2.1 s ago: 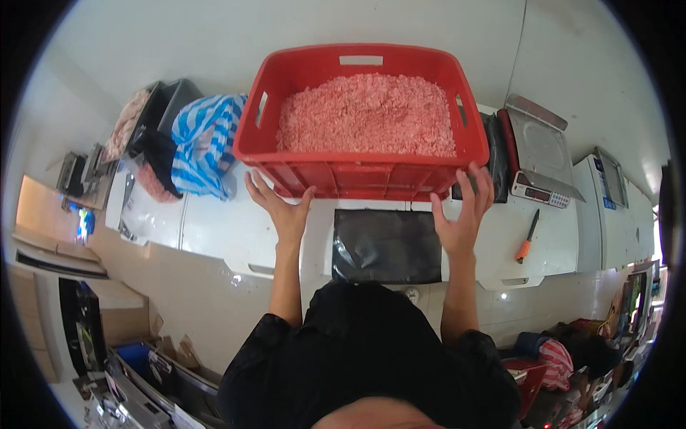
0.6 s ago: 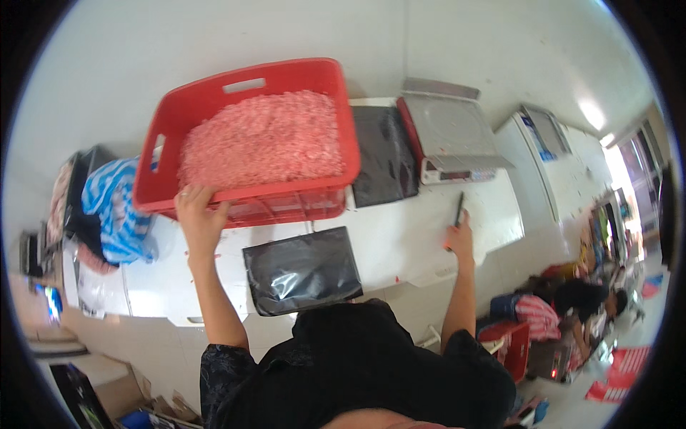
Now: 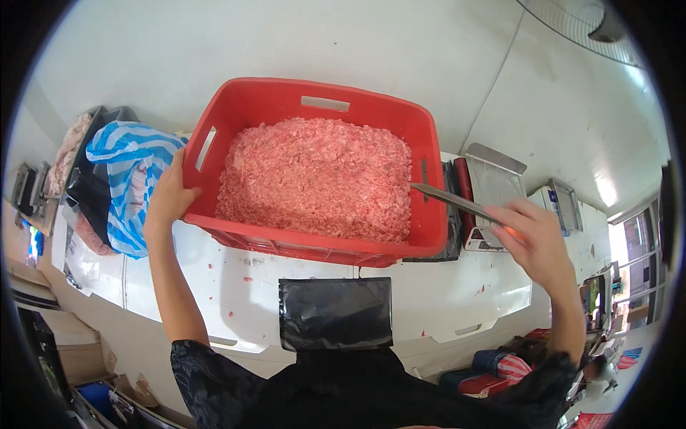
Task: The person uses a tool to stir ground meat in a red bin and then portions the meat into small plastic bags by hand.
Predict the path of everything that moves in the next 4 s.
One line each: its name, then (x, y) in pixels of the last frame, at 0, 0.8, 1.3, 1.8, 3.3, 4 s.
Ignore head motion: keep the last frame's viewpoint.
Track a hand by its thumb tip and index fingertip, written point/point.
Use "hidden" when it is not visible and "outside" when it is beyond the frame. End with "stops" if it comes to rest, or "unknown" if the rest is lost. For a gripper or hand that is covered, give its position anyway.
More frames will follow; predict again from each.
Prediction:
red plastic bin of ground meat: (316, 174) (294, 169) (289, 171) (285, 170) (284, 185) (275, 188)
knife with orange handle: (472, 208) (424, 180) (426, 186) (423, 180) (429, 169) (373, 184)
left hand: (197, 183)/(190, 142) (188, 191)/(198, 141) (191, 186)/(201, 141) (192, 184)/(200, 144) (174, 209)/(188, 173) (177, 202)/(193, 165)
right hand: (499, 227)/(492, 207) (449, 186)/(448, 177) (452, 196)/(450, 187) (453, 191)/(453, 183) (449, 169)/(449, 162) (396, 184)/(396, 182)

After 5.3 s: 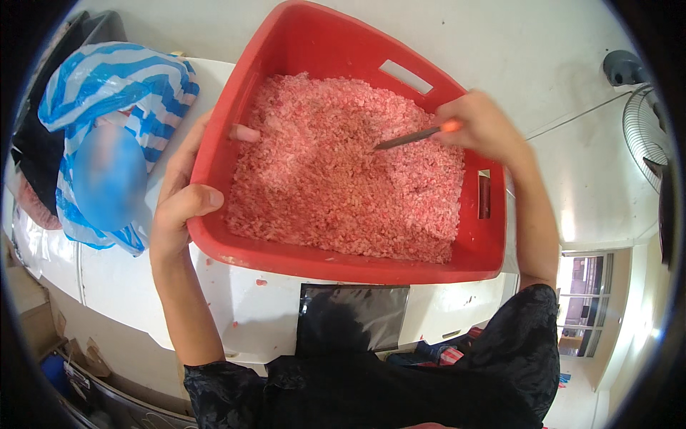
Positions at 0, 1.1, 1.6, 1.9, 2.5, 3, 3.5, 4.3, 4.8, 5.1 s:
red plastic bin of ground meat: (348, 159) (365, 158) (364, 159) (362, 162) (360, 156) (362, 152) (360, 157) stops
knife with orange handle: (419, 135) (452, 107) (446, 104) (441, 103) (464, 121) (485, 138) (422, 151) (463, 124) (497, 129) (463, 127)
left hand: (213, 204)/(239, 108) (242, 84)/(266, 34) (242, 82)/(264, 33) (239, 83)/(261, 34) (238, 78)/(261, 31) (254, 80)/(280, 33) (252, 79)/(276, 30) (245, 80)/(268, 33) (237, 78)/(261, 32) (241, 75)/(267, 31)
right hand: (445, 134)/(447, 126) (472, 108)/(475, 103) (465, 100)/(467, 93) (459, 97)/(462, 89) (426, 145)/(429, 146) (507, 145)/(513, 139) (435, 154)/(435, 146) (480, 120)/(484, 117) (516, 130)/(521, 130) (476, 127)/(482, 123)

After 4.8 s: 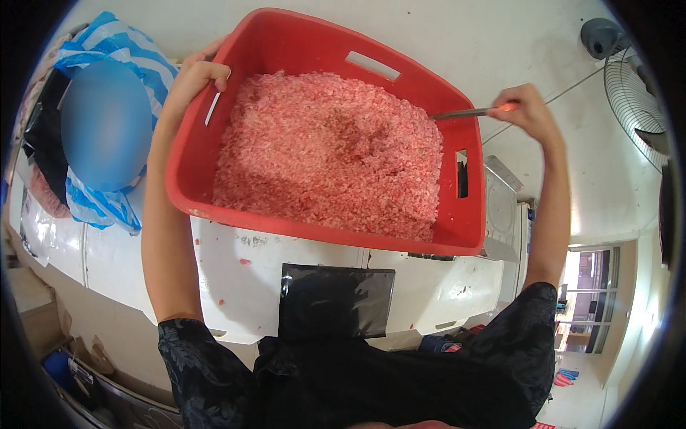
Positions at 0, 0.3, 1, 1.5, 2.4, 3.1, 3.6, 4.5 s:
knife with orange handle: (475, 113) (440, 113) (393, 140) (429, 87) (334, 133) (393, 170) (369, 148) (341, 128)
left hand: (222, 78)/(243, 38) (225, 76)/(249, 37) (225, 82)/(244, 39) (235, 82)/(253, 40) (232, 80)/(248, 42) (240, 78)/(257, 38) (234, 79)/(251, 43) (236, 76)/(254, 43)
right hand: (493, 112)/(500, 112) (453, 113)/(460, 108) (415, 133)/(414, 126) (456, 94)/(458, 79) (347, 143)/(355, 138) (416, 178)/(411, 169) (384, 157)/(374, 146) (369, 123)/(363, 119)

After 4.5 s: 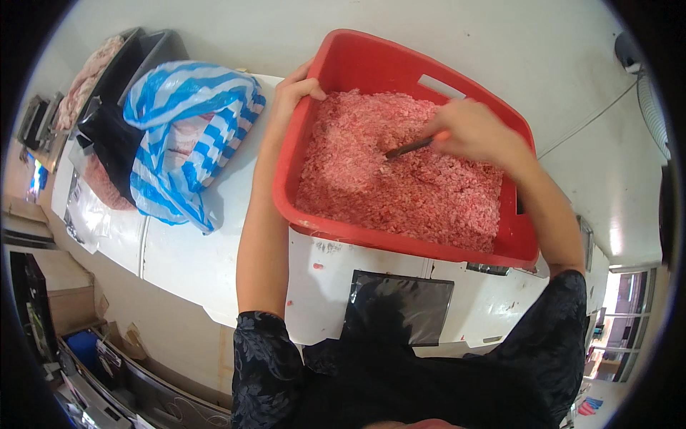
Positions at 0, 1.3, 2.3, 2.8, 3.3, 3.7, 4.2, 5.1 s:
knife with orange handle: (415, 146) (406, 156) (380, 102) (373, 116) (441, 165) (460, 115) (451, 114) (428, 179)
right hand: (440, 142)/(434, 138) (414, 162)/(419, 155) (390, 94)/(389, 84) (377, 112)/(376, 101) (448, 175)/(443, 164) (481, 113)/(480, 106) (469, 112)/(473, 104) (427, 194)/(426, 170)

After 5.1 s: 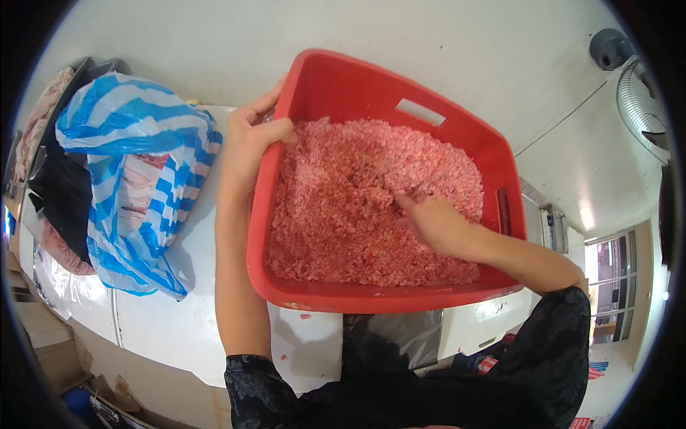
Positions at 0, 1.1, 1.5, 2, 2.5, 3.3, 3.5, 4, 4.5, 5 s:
knife with orange handle: (405, 205) (384, 151) (333, 179) (330, 193) (358, 195) (390, 197) (396, 190) (420, 201) (398, 203) (477, 227)
left hand: (287, 134)/(297, 81) (294, 123)/(297, 78) (292, 122)/(295, 80) (290, 130)/(297, 84) (283, 130)/(293, 85) (288, 132)/(297, 87) (284, 132)/(293, 87) (288, 134)/(295, 88) (268, 131)/(279, 85) (269, 129)/(286, 88)
right hand: (406, 221)/(402, 196) (407, 150)/(407, 136) (344, 149)/(338, 141) (336, 162)/(335, 156) (319, 162)/(320, 162) (412, 197)/(409, 203) (426, 186)/(422, 187) (432, 203)/(430, 201) (402, 211)/(407, 208) (487, 239)/(489, 228)

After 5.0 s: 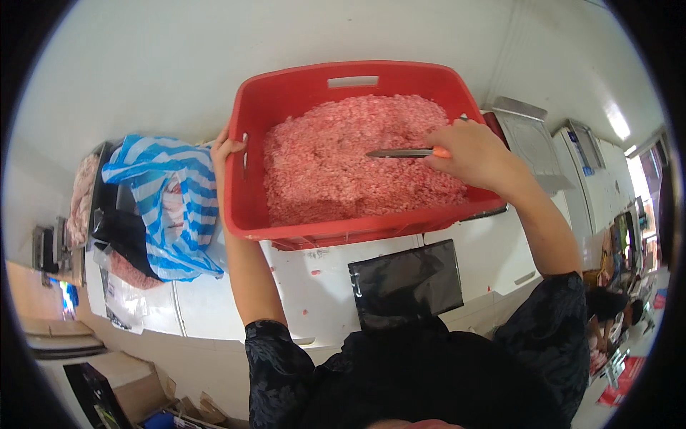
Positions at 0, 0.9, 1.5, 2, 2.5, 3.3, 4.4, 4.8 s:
knife with orange handle: (411, 152) (523, 252) (519, 219) (523, 224) stops
left hand: (238, 143)/(244, 112) (220, 267)/(220, 258) unknown
right hand: (436, 161)/(439, 151) (522, 264)/(526, 261) (515, 230)/(520, 219) (430, 270)/(427, 264) (500, 226)/(504, 218) (371, 214)/(344, 188) (318, 168)/(311, 161) (314, 169)/(308, 162)

